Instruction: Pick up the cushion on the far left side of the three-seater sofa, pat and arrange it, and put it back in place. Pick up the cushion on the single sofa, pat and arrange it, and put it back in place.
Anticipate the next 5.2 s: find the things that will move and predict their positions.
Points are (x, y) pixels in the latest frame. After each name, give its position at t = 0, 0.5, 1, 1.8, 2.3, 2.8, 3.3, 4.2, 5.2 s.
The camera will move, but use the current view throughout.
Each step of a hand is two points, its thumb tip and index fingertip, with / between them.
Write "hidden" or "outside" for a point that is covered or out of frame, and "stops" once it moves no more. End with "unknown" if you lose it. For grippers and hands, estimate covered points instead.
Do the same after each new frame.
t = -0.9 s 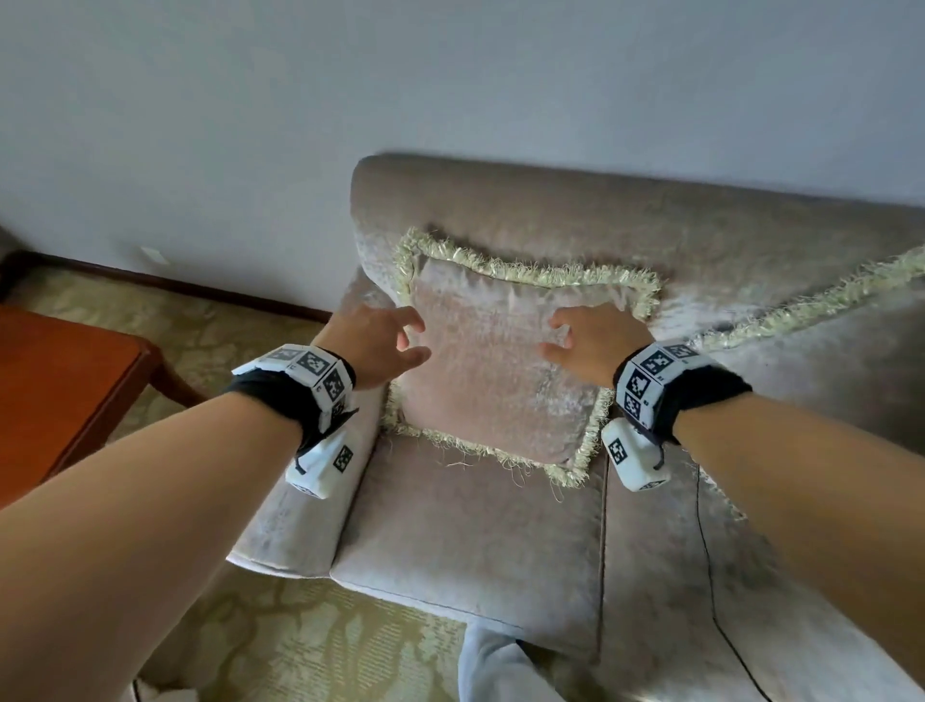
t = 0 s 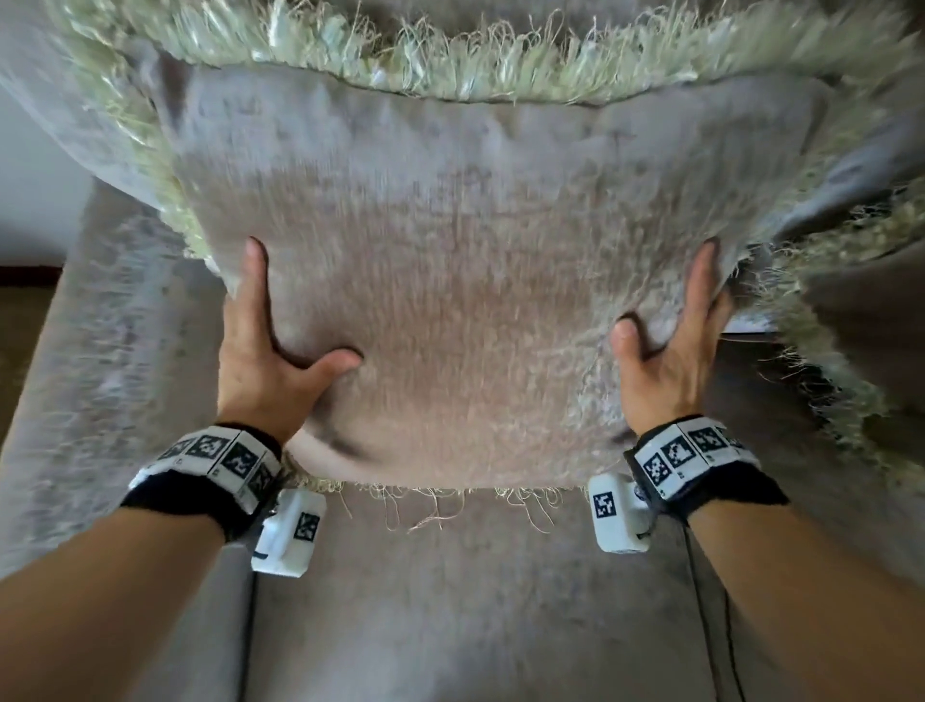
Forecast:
pinkish-beige fringed velvet cushion: (477, 268) (484, 274) (442, 249) (454, 316) (454, 316) hidden hidden hidden hidden
left hand: (355, 355)/(252, 232) (347, 393)/(210, 275) (331, 384)/(222, 335) outside unknown
right hand: (622, 321)/(712, 247) (648, 251)/(751, 117) (510, 159)/outside (211, 439)/(258, 279) unknown

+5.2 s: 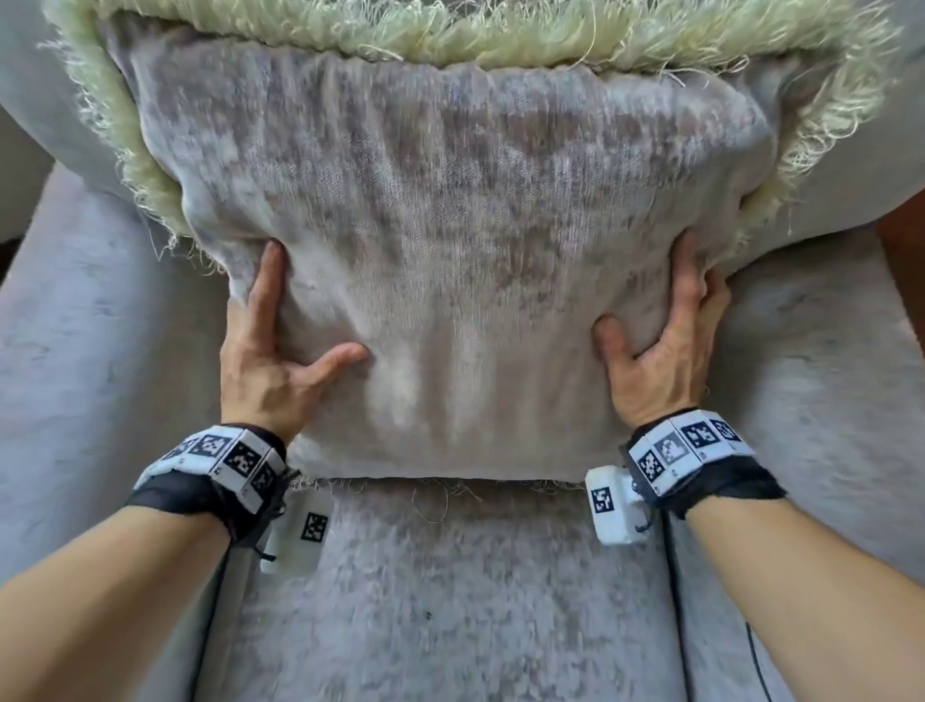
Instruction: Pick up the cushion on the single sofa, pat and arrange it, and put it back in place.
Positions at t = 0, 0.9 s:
grey-beige fringed velvet cushion: (470, 253) (435, 220)
left hand: (367, 348)/(270, 247) (378, 360)/(283, 338)
right hand: (609, 312)/(689, 237) (539, 189)/(577, 28)

